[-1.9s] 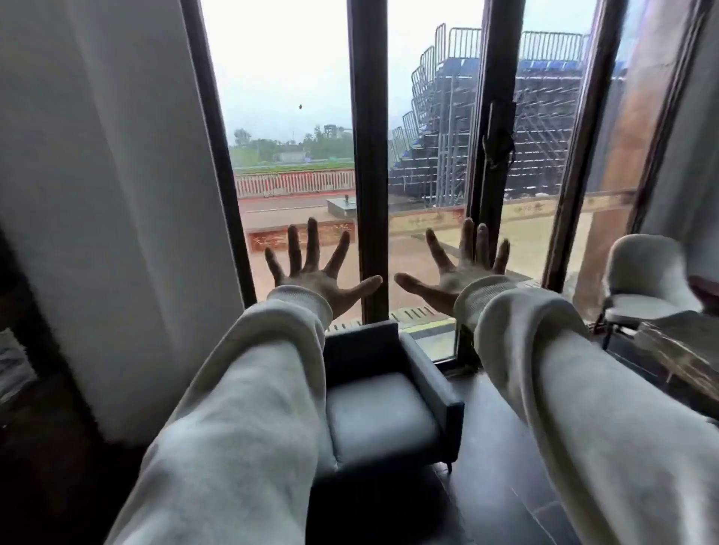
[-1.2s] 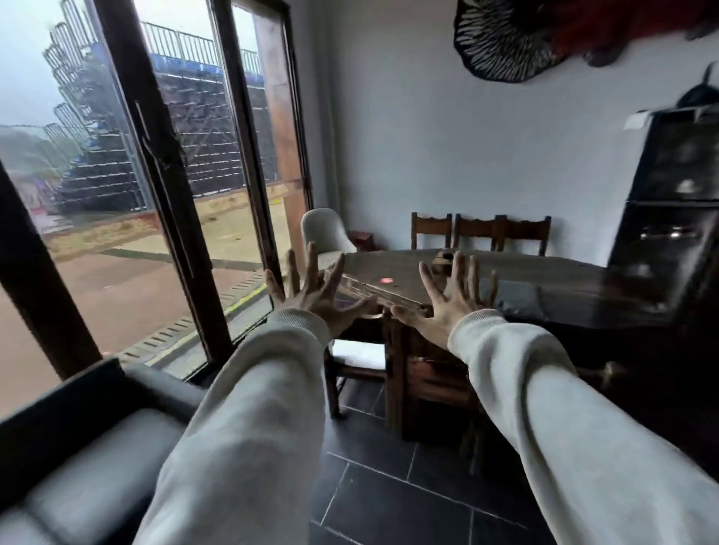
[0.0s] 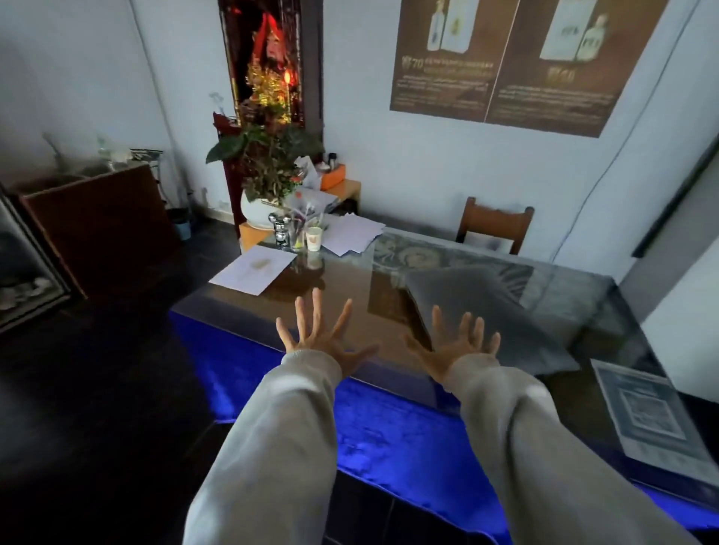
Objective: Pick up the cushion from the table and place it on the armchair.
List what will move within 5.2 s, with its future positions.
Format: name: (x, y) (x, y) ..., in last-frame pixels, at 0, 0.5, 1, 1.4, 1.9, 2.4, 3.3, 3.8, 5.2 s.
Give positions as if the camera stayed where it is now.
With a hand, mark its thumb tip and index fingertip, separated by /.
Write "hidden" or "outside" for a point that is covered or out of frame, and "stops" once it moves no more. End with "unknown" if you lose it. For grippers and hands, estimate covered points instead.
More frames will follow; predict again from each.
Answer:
large gray cushion: (485, 315) (485, 315) (479, 304) (482, 310) (484, 347) outside hidden hidden hidden
left hand: (380, 342)/(348, 299) (437, 325)/(416, 294) (450, 291)/(439, 272) (462, 273)/(444, 266) (471, 304)/(462, 299) outside unknown
right hand: (401, 333)/(437, 305) (465, 336)/(505, 346) (452, 321)/(508, 348) (454, 326)/(511, 350) (531, 385)/(531, 434) unknown

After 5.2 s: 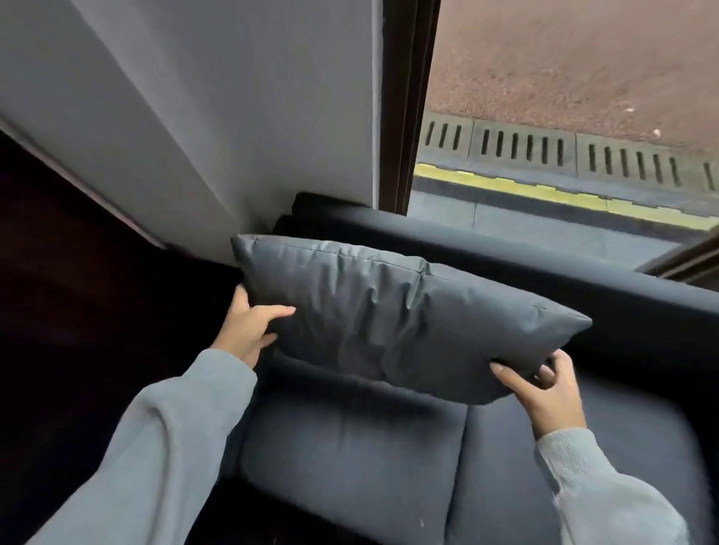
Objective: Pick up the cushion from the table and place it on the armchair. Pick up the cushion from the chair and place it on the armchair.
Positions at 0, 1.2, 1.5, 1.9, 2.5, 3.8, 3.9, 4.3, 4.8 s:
large gray cushion: (399, 320) (412, 276) stops
left hand: (296, 309)/(267, 274) (318, 294)/(292, 268) (136, 333)/(96, 293) unknown
right hand: (492, 372)/(526, 343) (387, 317)/(432, 303) (155, 361)/(189, 299) unknown

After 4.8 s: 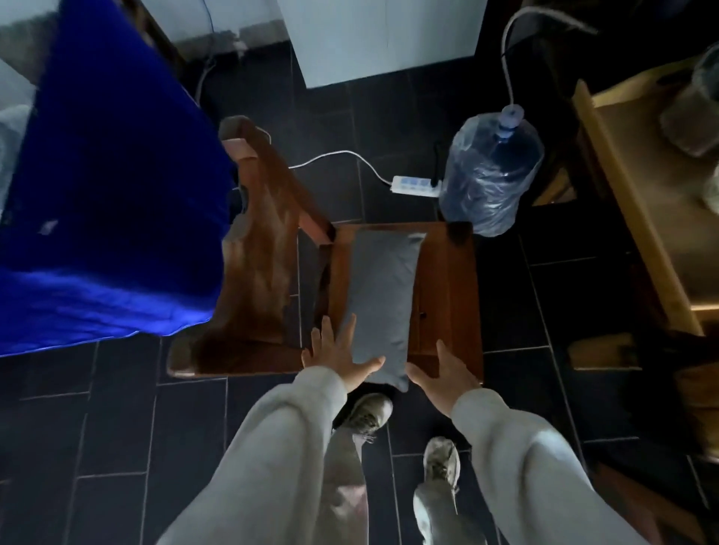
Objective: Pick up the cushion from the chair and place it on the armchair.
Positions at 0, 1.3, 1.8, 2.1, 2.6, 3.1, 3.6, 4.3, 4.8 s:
small oblong gray cushion: (382, 303) outside hidden hidden hidden hidden hidden hidden hidden
left hand: (382, 357)/(351, 311) outside unknown
right hand: (406, 363)/(441, 339) outside unknown

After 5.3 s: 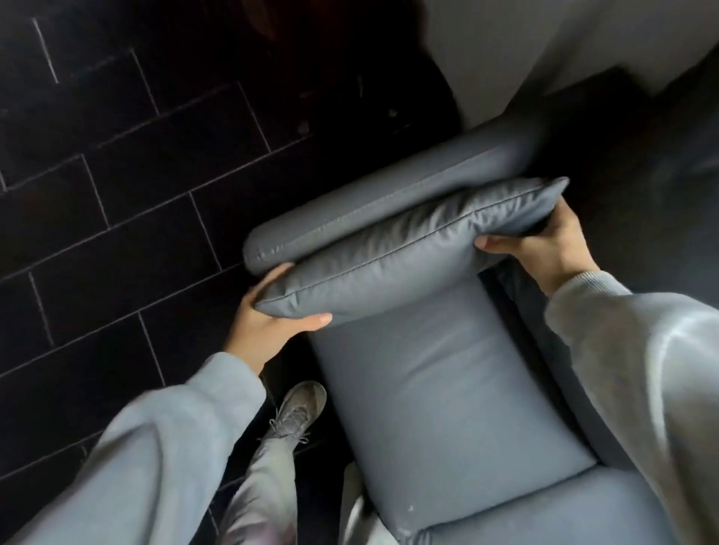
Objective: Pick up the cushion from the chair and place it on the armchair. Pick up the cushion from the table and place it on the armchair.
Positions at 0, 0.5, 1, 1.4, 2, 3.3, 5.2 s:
small oblong gray cushion: (407, 256) (401, 269) (432, 259) stops
left hand: (326, 324)/(305, 279) (339, 318)/(319, 304) (527, 370)/(485, 278) unknown
right hand: (477, 247)/(507, 202) (462, 249)/(499, 215) (584, 368)/(696, 345) unknown

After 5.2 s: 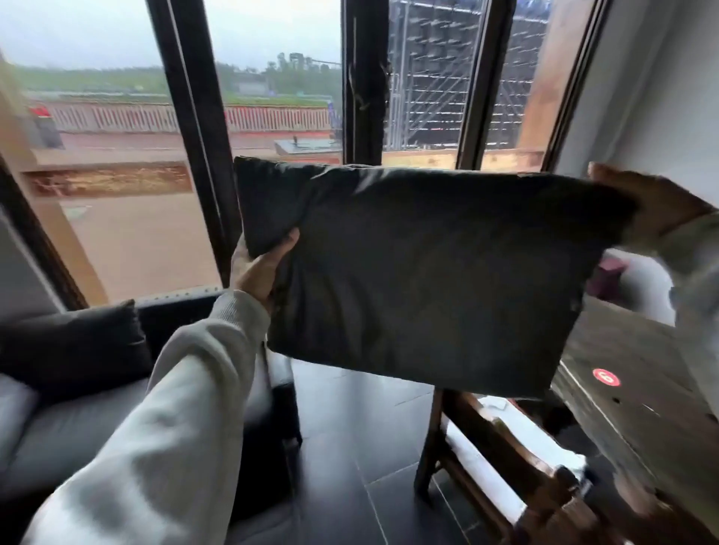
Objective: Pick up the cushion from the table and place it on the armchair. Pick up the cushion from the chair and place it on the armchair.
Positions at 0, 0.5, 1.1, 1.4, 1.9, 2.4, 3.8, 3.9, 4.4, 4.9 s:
large gray cushion: (427, 275) (174, 269) (157, 258) (166, 278) (182, 291) (183, 291) hidden hidden hidden hidden
left hand: (300, 234)/(285, 222) (66, 261)/(50, 270) (96, 271)/(65, 265) (117, 276)/(107, 284) (146, 293)/(139, 305) (149, 291)/(145, 307) (505, 380)/(529, 348) (548, 416)/(567, 382) (678, 511)/(662, 473) outside/(632, 532)
right hand: (594, 167)/(566, 191) (261, 216)/(272, 208) (219, 241)/(234, 237) (224, 263)/(238, 266) (231, 284)/(243, 286) (232, 282)/(240, 285) (528, 406)/(605, 442) (565, 446)/(649, 497) outside outside

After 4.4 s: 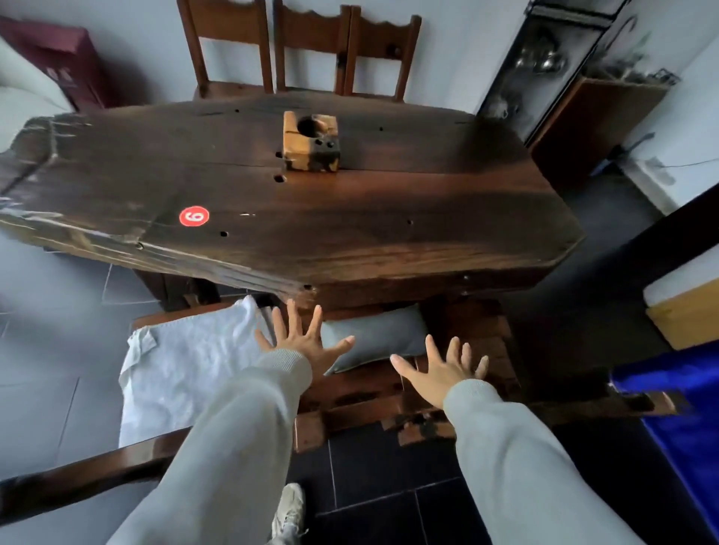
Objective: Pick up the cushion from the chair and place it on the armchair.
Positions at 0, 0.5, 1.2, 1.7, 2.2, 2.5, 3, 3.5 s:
small oblong gray cushion: (376, 337) (376, 337) (364, 349) (182, 320) hidden hidden hidden hidden
left hand: (352, 336)/(315, 303) (346, 333)/(318, 328) (330, 359)/(299, 357) (70, 384)/outside unknown
right hand: (392, 354)/(428, 333) (407, 320)/(426, 318) (395, 347)/(414, 328) (258, 313)/(282, 260) unknown

